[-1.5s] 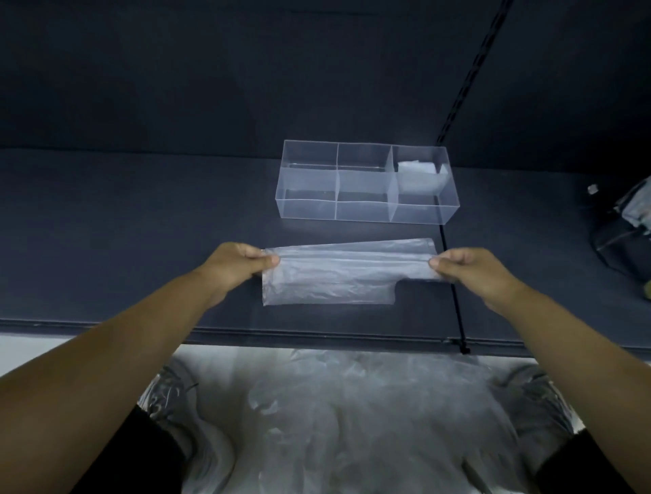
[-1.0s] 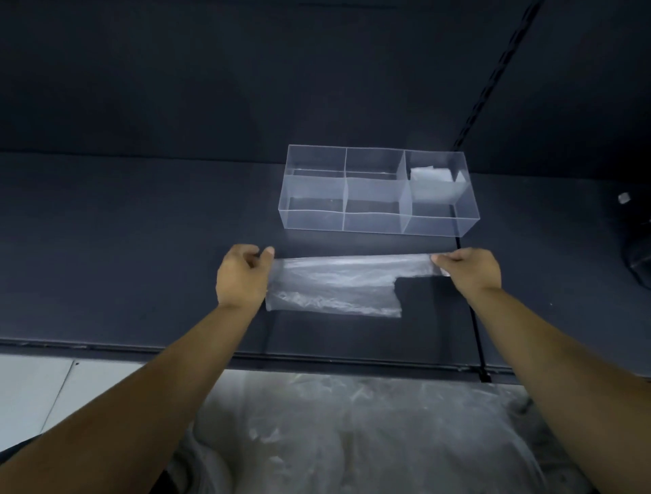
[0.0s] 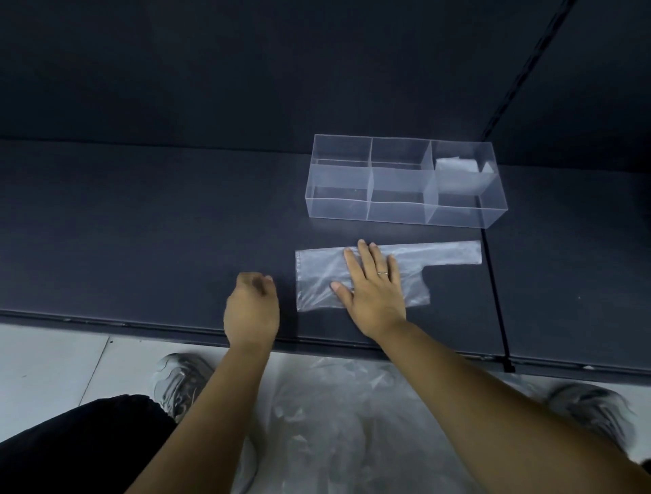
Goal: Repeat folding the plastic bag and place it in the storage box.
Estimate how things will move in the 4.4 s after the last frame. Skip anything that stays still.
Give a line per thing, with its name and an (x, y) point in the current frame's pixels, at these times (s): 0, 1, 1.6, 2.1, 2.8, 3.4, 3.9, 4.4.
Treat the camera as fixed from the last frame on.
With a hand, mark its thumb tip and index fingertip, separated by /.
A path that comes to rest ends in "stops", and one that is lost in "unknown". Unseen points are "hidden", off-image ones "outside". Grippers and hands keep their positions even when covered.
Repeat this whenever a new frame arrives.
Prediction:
translucent plastic bag: (341, 274) (372, 273) (392, 293) (385, 290) (389, 289) (402, 289) (407, 299) (394, 321)
left hand: (262, 278)/(261, 280) (386, 329)/(369, 277) (368, 323)/(377, 321) (324, 281)/(325, 289) (379, 323)/(353, 278) (382, 325)/(354, 278) (375, 328)/(357, 277) (463, 365)/(455, 320)
right hand: (335, 280)/(348, 248) (423, 303)/(422, 304) (405, 328)/(398, 308) (433, 282)/(436, 293) (411, 276)/(415, 256) (481, 279)/(482, 261) (483, 302)/(492, 304) (469, 359)/(470, 362)

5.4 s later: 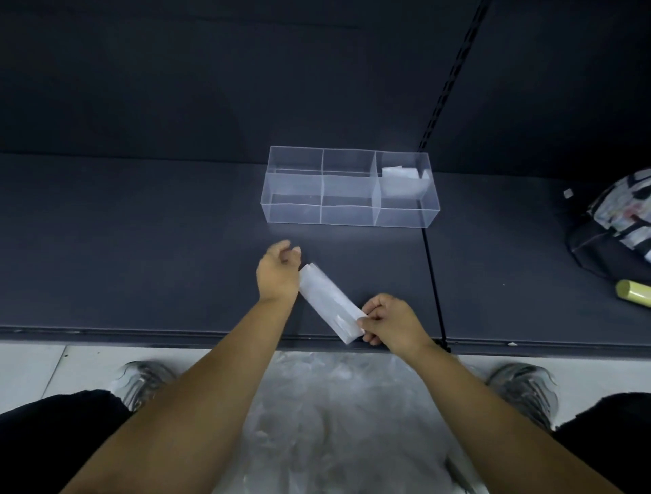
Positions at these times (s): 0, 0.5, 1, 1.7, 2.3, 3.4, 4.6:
translucent plastic bag: (332, 303) (328, 303) (326, 296) (329, 294) (330, 291) (343, 302) (402, 171)
left hand: (295, 253)/(291, 247) (335, 332)/(352, 348) (367, 353)/(348, 306) (318, 288)/(325, 299) (327, 300)/(316, 266) (356, 296)/(350, 271) (363, 230)/(350, 196)
right hand: (361, 322)/(366, 316) (360, 320)/(364, 315) (361, 316)/(365, 312) (346, 298)/(346, 298) (345, 289)/(343, 293) (358, 290)/(354, 267) (422, 167)/(423, 167)

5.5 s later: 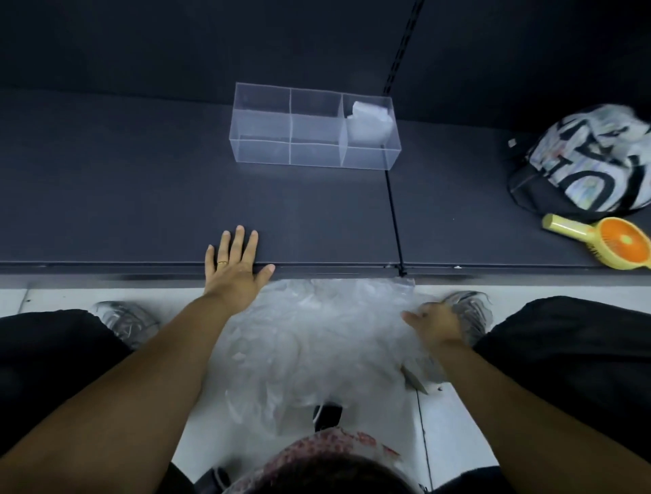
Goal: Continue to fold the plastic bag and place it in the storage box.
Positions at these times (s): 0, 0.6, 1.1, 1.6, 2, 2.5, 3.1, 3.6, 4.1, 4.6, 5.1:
translucent plastic bag: hidden (380, 286) (331, 244) (311, 235) (336, 232) (341, 226) (288, 227) (289, 217) (278, 216) (332, 219) (310, 214)
left hand: (269, 263)/(251, 231) (358, 227)/(355, 240) (311, 193)/(313, 212) (285, 194)/(289, 208) (239, 185)/(247, 202) (335, 170)/(334, 181) (246, 192)/(249, 202) (238, 184)/(239, 189) (246, 238)/(251, 253) (302, 235)/(303, 259) (267, 224)/(271, 227)
right hand: (403, 312)/(414, 323) (418, 193)/(398, 234) (346, 249)/(353, 248) (321, 253)/(324, 250) (398, 188)/(398, 201) (353, 166)/(355, 178) (351, 215)/(352, 208) (390, 178)/(395, 175) (283, 234)/(284, 226) (349, 212)/(362, 229) (389, 206)/(395, 236)

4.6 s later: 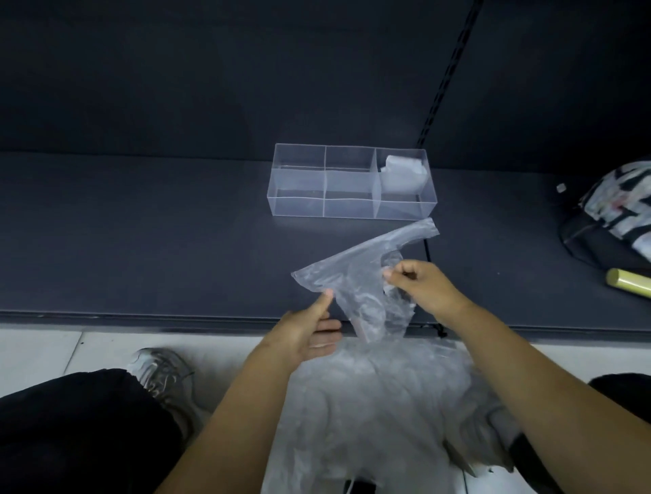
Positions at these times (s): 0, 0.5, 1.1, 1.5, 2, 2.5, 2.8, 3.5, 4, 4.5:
translucent plastic bag: (364, 277) (342, 271) (329, 269) (332, 272) (336, 271) (338, 275) (337, 276) (346, 278) stops
left hand: (334, 294)/(335, 318) (299, 279)/(303, 281) (297, 284)/(287, 290) (268, 281)/(281, 296) (268, 294)/(268, 283) (271, 305)/(271, 303) (276, 307)/(269, 301) (302, 303)/(298, 322) (291, 308)/(293, 312) (296, 309)/(293, 312)
right hand: (382, 270)/(396, 288) (425, 266)/(432, 298) (410, 317)/(401, 306) (427, 362)/(402, 323) (420, 321)/(436, 322) (440, 306)/(431, 299) (427, 316)/(424, 312) (446, 302)/(447, 302) (457, 284)/(461, 297) (465, 284)/(452, 307)

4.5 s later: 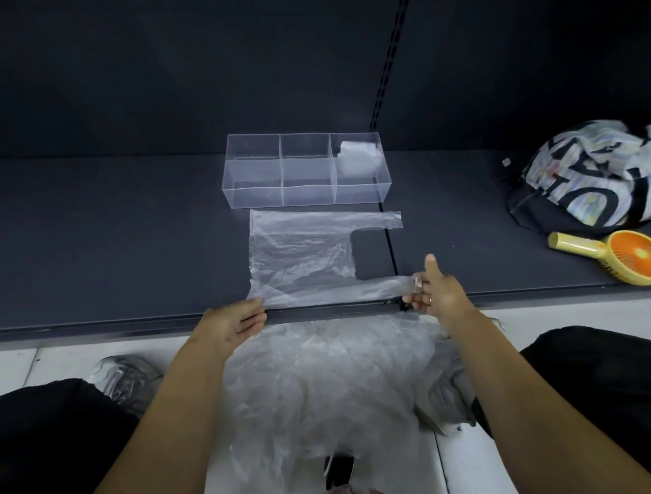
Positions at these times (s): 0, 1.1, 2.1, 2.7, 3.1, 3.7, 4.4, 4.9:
translucent plastic bag: (308, 259) (307, 262) (292, 261) (301, 258) (295, 261) (291, 254) stops
left hand: (261, 299)/(259, 302) (254, 299)/(257, 312) (277, 244)/(257, 218) (291, 349)/(290, 305) (252, 302)/(258, 305) (228, 243)/(228, 249) (268, 265)/(252, 238) (271, 269)/(254, 241)
right hand: (422, 259)/(412, 282) (417, 265)/(427, 287) (299, 240)/(308, 214) (298, 328)/(304, 289) (342, 305)/(344, 307) (386, 224)/(391, 241) (365, 226)/(368, 215) (320, 249)/(337, 222)

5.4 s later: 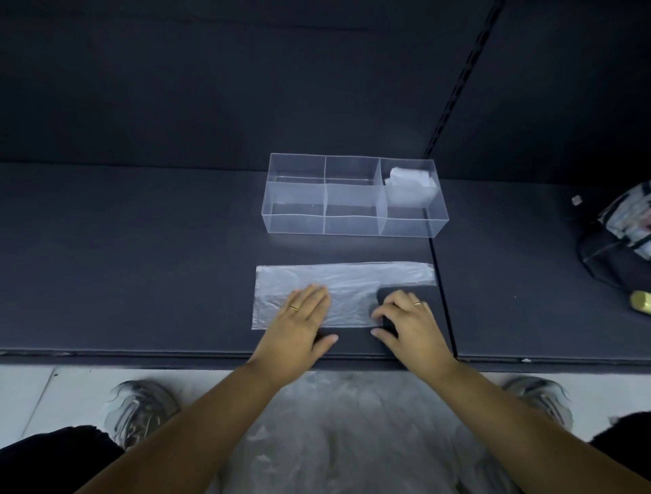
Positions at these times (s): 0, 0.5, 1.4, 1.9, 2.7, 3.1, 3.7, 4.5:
translucent plastic bag: (341, 291) (349, 301) (343, 302) (362, 299) (359, 300) (366, 320) (343, 310) (353, 326)
left hand: (335, 336)/(328, 295) (323, 350)/(332, 335) (271, 298)/(269, 281) (329, 340)/(316, 298) (337, 333)/(313, 306) (339, 349)/(325, 300) (386, 302)/(401, 301) (341, 315)/(338, 294)
right hand: (376, 334)/(379, 325) (374, 348)/(379, 302) (375, 300)/(385, 303) (315, 319)/(315, 287) (436, 287)/(442, 286) (441, 340)/(450, 345) (412, 329)/(389, 306) (382, 340)/(385, 332)

